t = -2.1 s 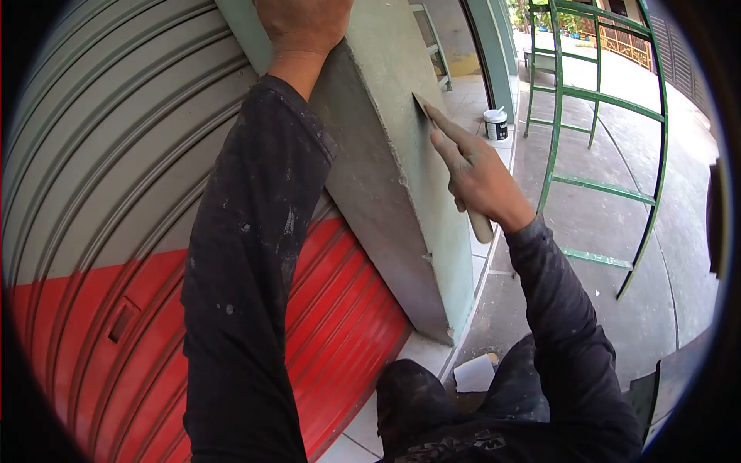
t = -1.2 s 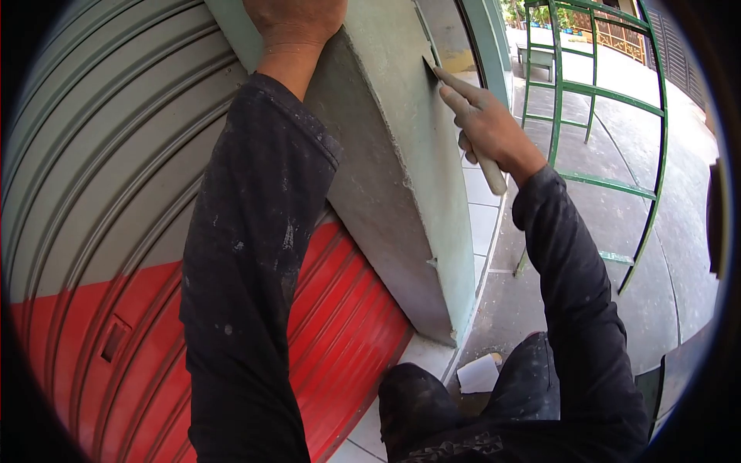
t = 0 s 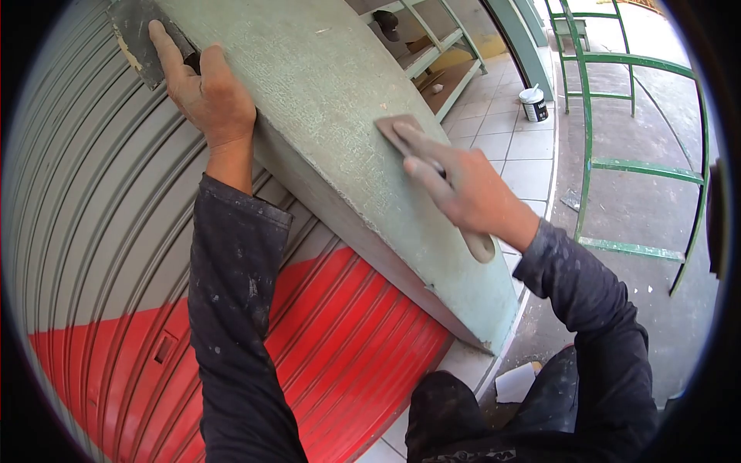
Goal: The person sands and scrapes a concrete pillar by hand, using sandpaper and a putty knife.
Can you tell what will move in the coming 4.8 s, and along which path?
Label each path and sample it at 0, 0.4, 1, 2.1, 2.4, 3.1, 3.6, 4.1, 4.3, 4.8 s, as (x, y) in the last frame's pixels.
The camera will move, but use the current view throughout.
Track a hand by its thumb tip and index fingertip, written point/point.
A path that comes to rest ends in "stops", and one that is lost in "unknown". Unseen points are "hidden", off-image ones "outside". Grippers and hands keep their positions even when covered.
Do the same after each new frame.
putty knife with pale wooden handle: (438, 176) (434, 130) (454, 185) (416, 145) (497, 169) (489, 175) (417, 227) (410, 230) (412, 226) (425, 184)
wide dark metal scraper: (148, 38) (148, 52) (151, 71) stops
left hand: (215, 43)/(166, 25) (215, 42)/(166, 24) (209, 49)/(166, 17) (205, 52)/(162, 20) stops
right hand: (415, 168)/(403, 130) (414, 109)/(413, 88) (441, 209)/(440, 158) (418, 169)/(395, 113) (479, 147)/(479, 124) (448, 172)/(450, 131) (408, 197)/(392, 152) (397, 199)/(370, 142) (395, 192)/(372, 140) (406, 155)/(387, 110)

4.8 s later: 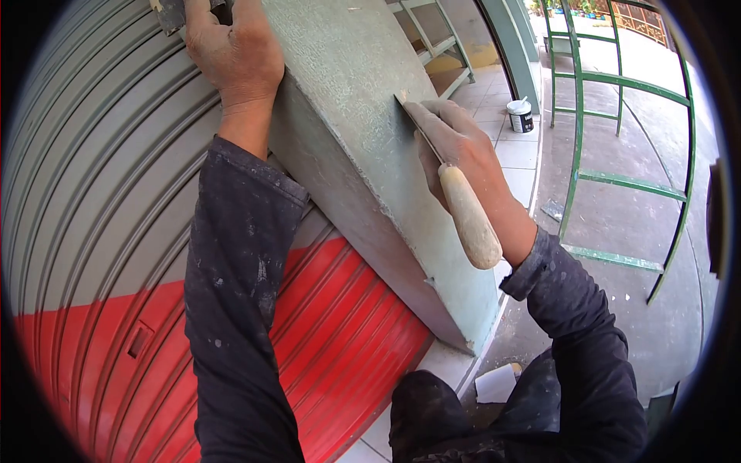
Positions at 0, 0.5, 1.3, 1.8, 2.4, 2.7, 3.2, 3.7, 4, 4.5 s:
putty knife with pale wooden handle: (445, 171) (451, 130) (427, 223) (463, 211) (470, 212) (467, 210) (476, 196) (457, 203) (446, 205) (429, 232)
right hand: (427, 141)/(415, 94) (430, 103)/(421, 78) (417, 180)/(398, 124) (450, 201)/(438, 152) (457, 193)/(446, 149) (457, 180)/(444, 138) (462, 172)/(449, 138) (431, 177)/(412, 131) (416, 172)/(398, 124) (416, 173)/(396, 124)

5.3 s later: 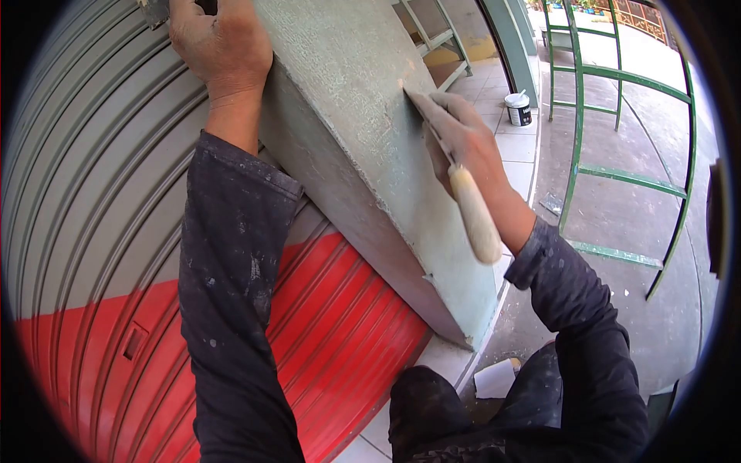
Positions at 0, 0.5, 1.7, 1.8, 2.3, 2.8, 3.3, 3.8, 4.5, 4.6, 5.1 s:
putty knife with pale wooden handle: (454, 169) (455, 154) (489, 95) (475, 107) (506, 75) (455, 124) (458, 209) (483, 100) (498, 252) (475, 339) (531, 347)
right hand: (430, 135)/(414, 94) (435, 119)/(413, 75) (439, 100)/(439, 86) (436, 96)/(440, 85) (446, 85)/(447, 82) (448, 105)/(436, 78) (408, 145)/(393, 119) (421, 96)/(420, 82) (409, 231)/(400, 214) (405, 312)/(389, 301) (506, 357)/(527, 338)

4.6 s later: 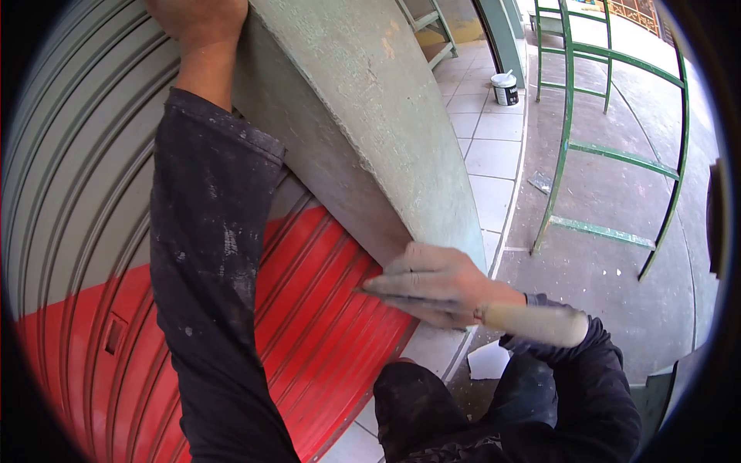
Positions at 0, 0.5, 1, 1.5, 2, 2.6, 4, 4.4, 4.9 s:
putty knife with pale wooden handle: (477, 313) (528, 324) (512, 290) (514, 252) (440, 118) outside (338, 2) outside outside
wide dark metal scraper: hidden hidden hidden outside outside (147, 45) outside outside outside
right hand: (398, 285)/(379, 273) (503, 335)/(523, 315) (531, 286)/(522, 247) (497, 215)/(490, 190) (411, 144)/(419, 71) (323, 8)/outside (315, 2)/(336, 8) outside outside

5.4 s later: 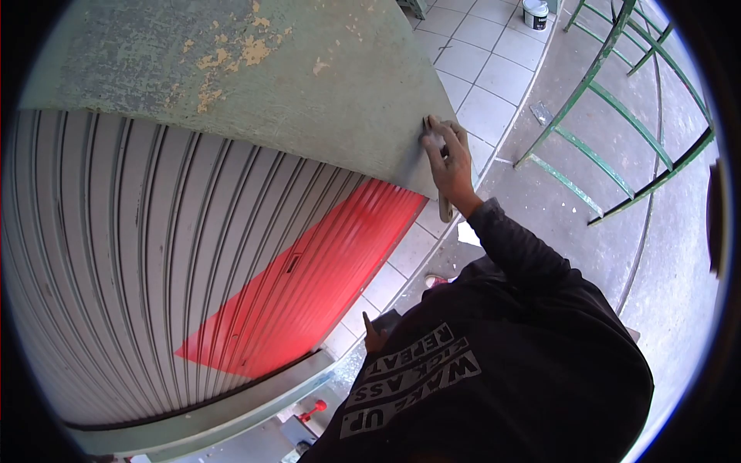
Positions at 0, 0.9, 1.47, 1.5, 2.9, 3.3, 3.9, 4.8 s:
putty knife with pale wooden handle: (442, 166) (445, 155) (437, 137) (438, 137) (433, 113) (409, 56) (498, 188) (437, 121)
wide dark metal scraper: (386, 322) (405, 329) (412, 328) (412, 328) (414, 320) (414, 317) (413, 328) (416, 325)
left hand: (385, 331)/(361, 313) (405, 339)/(378, 323) (412, 338)/(384, 322) (411, 338)/(384, 321) (413, 330)/(384, 314) (411, 326)/(383, 310) (413, 337)/(384, 323) (417, 334)/(389, 319)
right hand: (427, 142)/(431, 121) (428, 149)/(428, 124) (424, 150)/(419, 124) (425, 151)/(419, 126) (415, 121)/(406, 94) (392, 72)/(377, 33) (491, 172)/(485, 165) (436, 142)/(426, 115)

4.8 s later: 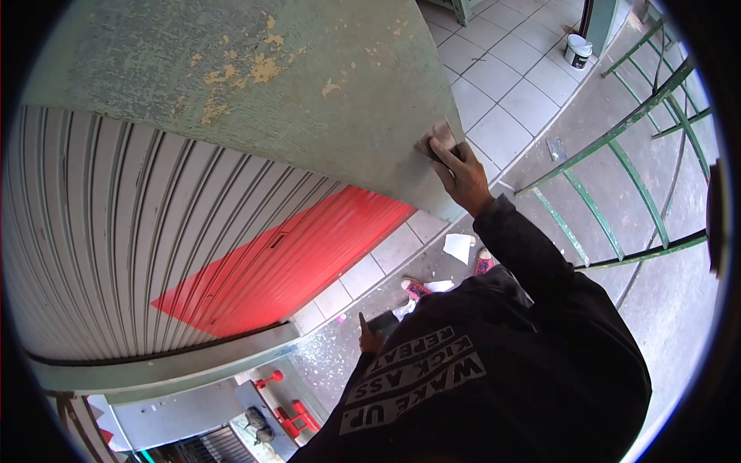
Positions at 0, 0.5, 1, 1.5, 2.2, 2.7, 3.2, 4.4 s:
putty knife with pale wooden handle: (442, 148) (442, 140) (435, 124) (423, 74) (416, 61) outside outside (136, 58)
wide dark metal scraper: (381, 324) (383, 317) (389, 319) (387, 317) (387, 319) (386, 319) (383, 317) (346, 303)
left hand: (380, 333)/(356, 313) (381, 325)/(357, 305) (386, 327)/(362, 308) (387, 324)/(362, 308) (387, 324)/(363, 308) (387, 324)/(363, 309) (383, 323)/(359, 309) (357, 295)/(346, 282)
right hand: (436, 167)/(432, 141) (433, 156)/(430, 126) (425, 132)/(422, 95) (415, 90)/(403, 41) (410, 85)/(399, 29) (382, 37)/outside outside (177, 120)/(134, 50)

